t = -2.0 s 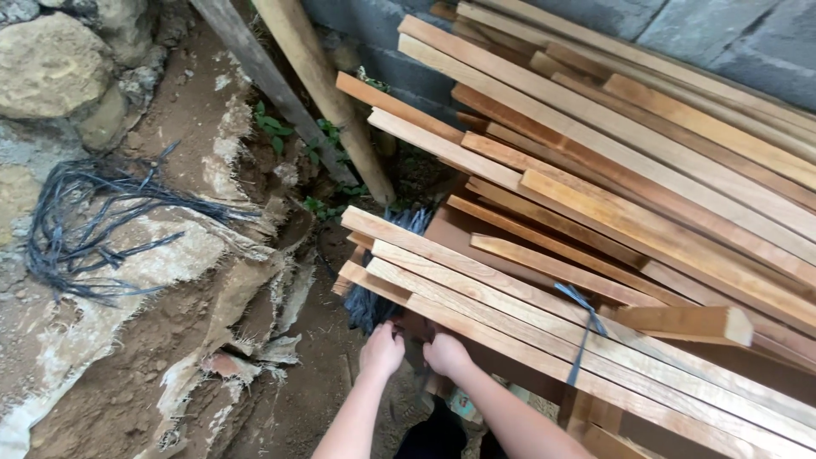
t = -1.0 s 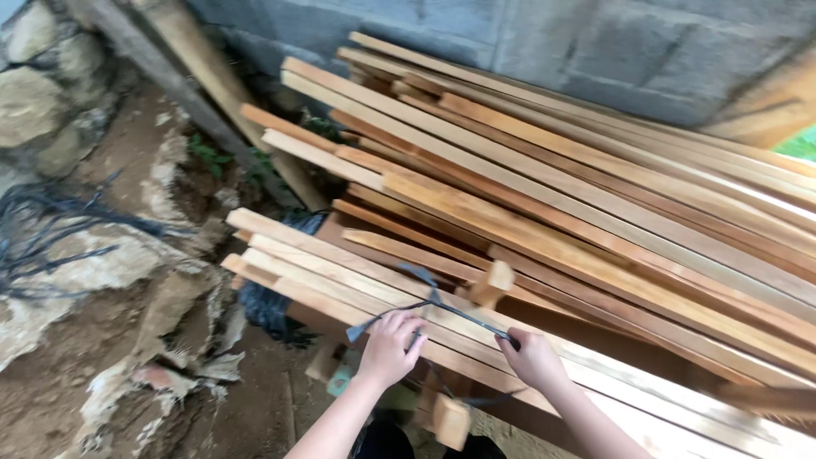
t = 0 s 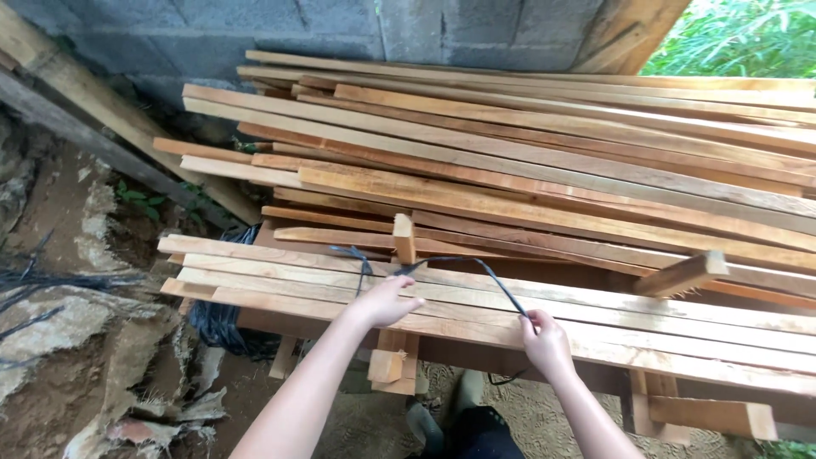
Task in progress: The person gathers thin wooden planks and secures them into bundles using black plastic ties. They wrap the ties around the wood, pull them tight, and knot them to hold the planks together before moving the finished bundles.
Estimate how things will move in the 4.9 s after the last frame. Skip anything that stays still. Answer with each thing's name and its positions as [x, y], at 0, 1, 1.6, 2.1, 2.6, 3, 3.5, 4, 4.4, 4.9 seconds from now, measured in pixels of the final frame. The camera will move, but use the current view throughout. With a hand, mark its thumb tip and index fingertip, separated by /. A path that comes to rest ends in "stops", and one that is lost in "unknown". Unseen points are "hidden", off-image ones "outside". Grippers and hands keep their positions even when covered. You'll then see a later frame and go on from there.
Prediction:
black plastic tie: [510, 298] [581, 350] [590, 347] [589, 350] [595, 344] [596, 343] [595, 349] [596, 346] [599, 332] [595, 329]
bundle of thin wooden planks: [491, 312] [474, 310] [487, 319] [487, 316] [488, 315] [491, 313] [488, 309] [493, 303] stops
left hand: [423, 301]/[411, 279] [587, 306]/[565, 274] [603, 288]/[573, 287] [598, 303]/[571, 282] [566, 356]/[573, 286] [565, 358]/[574, 290] [560, 355]/[575, 289] [556, 355]/[574, 288] [559, 357]/[578, 291] [562, 352]/[584, 287]
right hand: [523, 319]/[526, 318] [594, 351]/[579, 377] [604, 341]/[586, 343] [602, 339]/[584, 343] [615, 330]/[589, 339] [619, 328]/[595, 340] [619, 329]/[587, 345] [597, 343]/[578, 363] [597, 288]/[591, 296] [600, 329]/[595, 317]

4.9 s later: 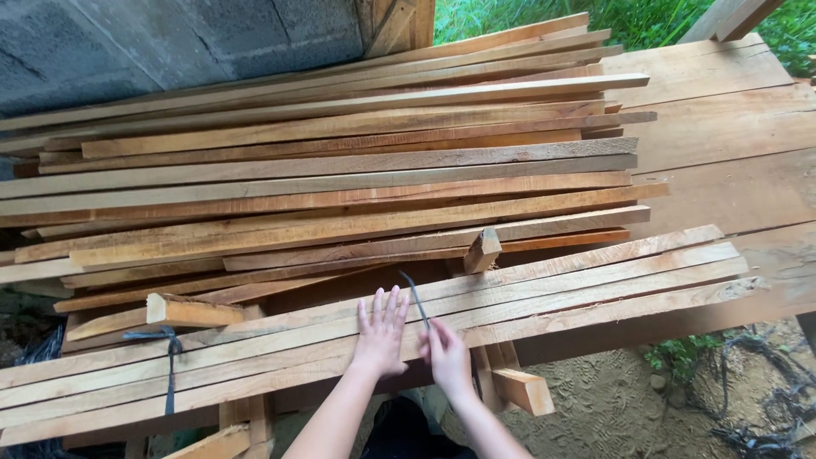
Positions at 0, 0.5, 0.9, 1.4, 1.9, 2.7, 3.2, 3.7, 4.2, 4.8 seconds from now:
black plastic tie: [428, 331] [435, 389] [442, 404] [439, 389] hidden hidden [419, 296] [410, 284] [424, 286] [419, 281]
left hand: [401, 368]/[403, 298] [399, 367]/[401, 296] [403, 366]/[401, 294] [402, 366]/[402, 295] [427, 339]/[402, 290] [429, 299]/[422, 308] [425, 288]/[427, 287] [418, 292]/[419, 292] [413, 286]/[415, 294] [412, 270]/[415, 283]
right hand: [430, 332]/[428, 319] [450, 401]/[445, 398] [451, 415]/[452, 416] [440, 391]/[435, 383] [454, 345]/[437, 338] [476, 342]/[434, 343] [445, 377]/[442, 385] [430, 340]/[425, 348] [424, 290]/[414, 287] [417, 286]/[413, 283]

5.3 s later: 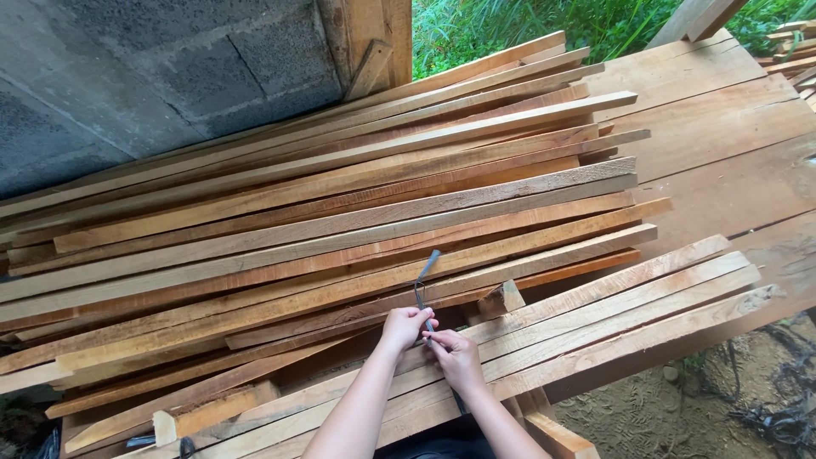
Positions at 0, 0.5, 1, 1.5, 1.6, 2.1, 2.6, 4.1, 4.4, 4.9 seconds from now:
black plastic tie: [428, 326] [435, 327] [431, 322] [430, 325] [433, 325] [430, 326] [439, 327] [433, 326] [436, 327] [437, 344]
left hand: [430, 311]/[434, 318] [430, 340]/[437, 339] [427, 330]/[428, 328] [425, 322]/[424, 321] [427, 325]/[426, 323] [426, 319]/[428, 323] [436, 314]/[442, 326] [435, 326]/[435, 327] [436, 329]/[435, 329] [435, 327]/[434, 334]
right hand: [429, 341]/[422, 337] [434, 335]/[429, 334] [436, 336]/[430, 325] [432, 337]/[433, 328] [435, 337]/[436, 326] [436, 333]/[434, 331] [435, 338]/[430, 333] [440, 327]/[449, 323] [443, 343]/[438, 322] [439, 347]/[439, 342]

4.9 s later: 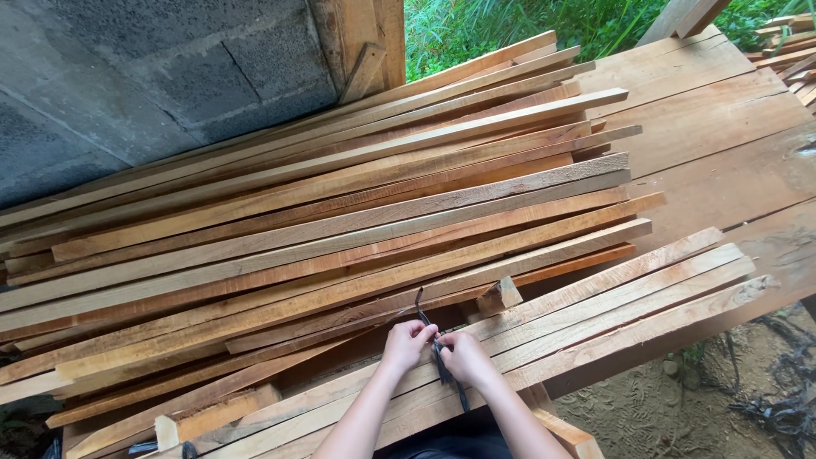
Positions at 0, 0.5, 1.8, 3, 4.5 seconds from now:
black plastic tie: [437, 344] [430, 333] [430, 328] [429, 341] [439, 341]
left hand: [435, 327]/[433, 334] [428, 313]/[434, 324] [424, 314]/[422, 326] [430, 312]/[435, 317] [442, 305]/[445, 316]
right hand: [439, 347]/[439, 342] [439, 337]/[430, 326] [441, 339]/[441, 337] [439, 353]/[436, 350] [442, 353]/[440, 352]

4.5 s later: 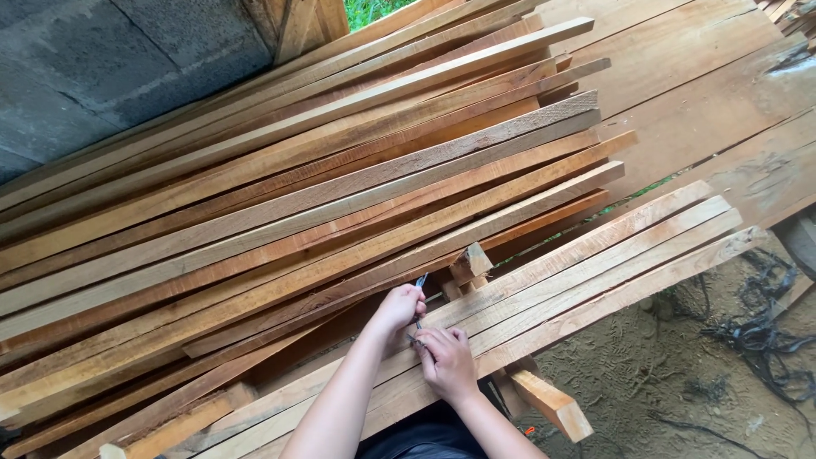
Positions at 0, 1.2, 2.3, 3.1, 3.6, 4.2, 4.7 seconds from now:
black plastic tie: [416, 329] [413, 326] [407, 306] [414, 319] stops
left hand: [418, 288]/[423, 299] [407, 292]/[412, 294] [403, 293]/[417, 291] [399, 321]/[403, 314] [408, 314]/[413, 313] [413, 318]/[412, 319] [413, 313]/[419, 314]
right hand: [417, 344]/[416, 342] [416, 344]/[410, 339] [408, 312]/[409, 309] [410, 310]/[409, 315] [410, 309]/[413, 302] [419, 316]/[419, 314] [420, 318]/[419, 330]

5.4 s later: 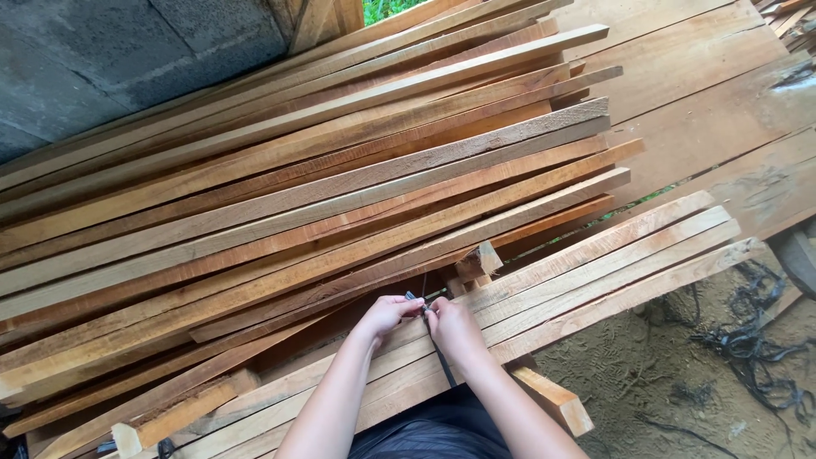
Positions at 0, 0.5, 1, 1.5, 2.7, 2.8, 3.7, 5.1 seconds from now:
black plastic tie: [425, 311] [421, 317] [423, 316] [429, 317] [434, 317] [435, 315] [435, 338] [435, 338]
bundle of thin wooden planks: [331, 390] [331, 390] [331, 390] [331, 390] [345, 391] [346, 388] [332, 416] [347, 418]
left hand: [421, 300]/[423, 307] [419, 291]/[417, 296] [417, 291]/[414, 296] [419, 293]/[419, 296] [433, 313]/[431, 313] [433, 314]/[430, 314] [423, 414]/[389, 352] [357, 426]/[374, 424]
right hand: [427, 309]/[433, 307] [422, 335]/[432, 346] [423, 338]/[434, 349] [433, 330]/[441, 345] [424, 280]/[424, 289] [424, 280]/[425, 289] [422, 340]/[433, 312] [361, 395]/[368, 356]

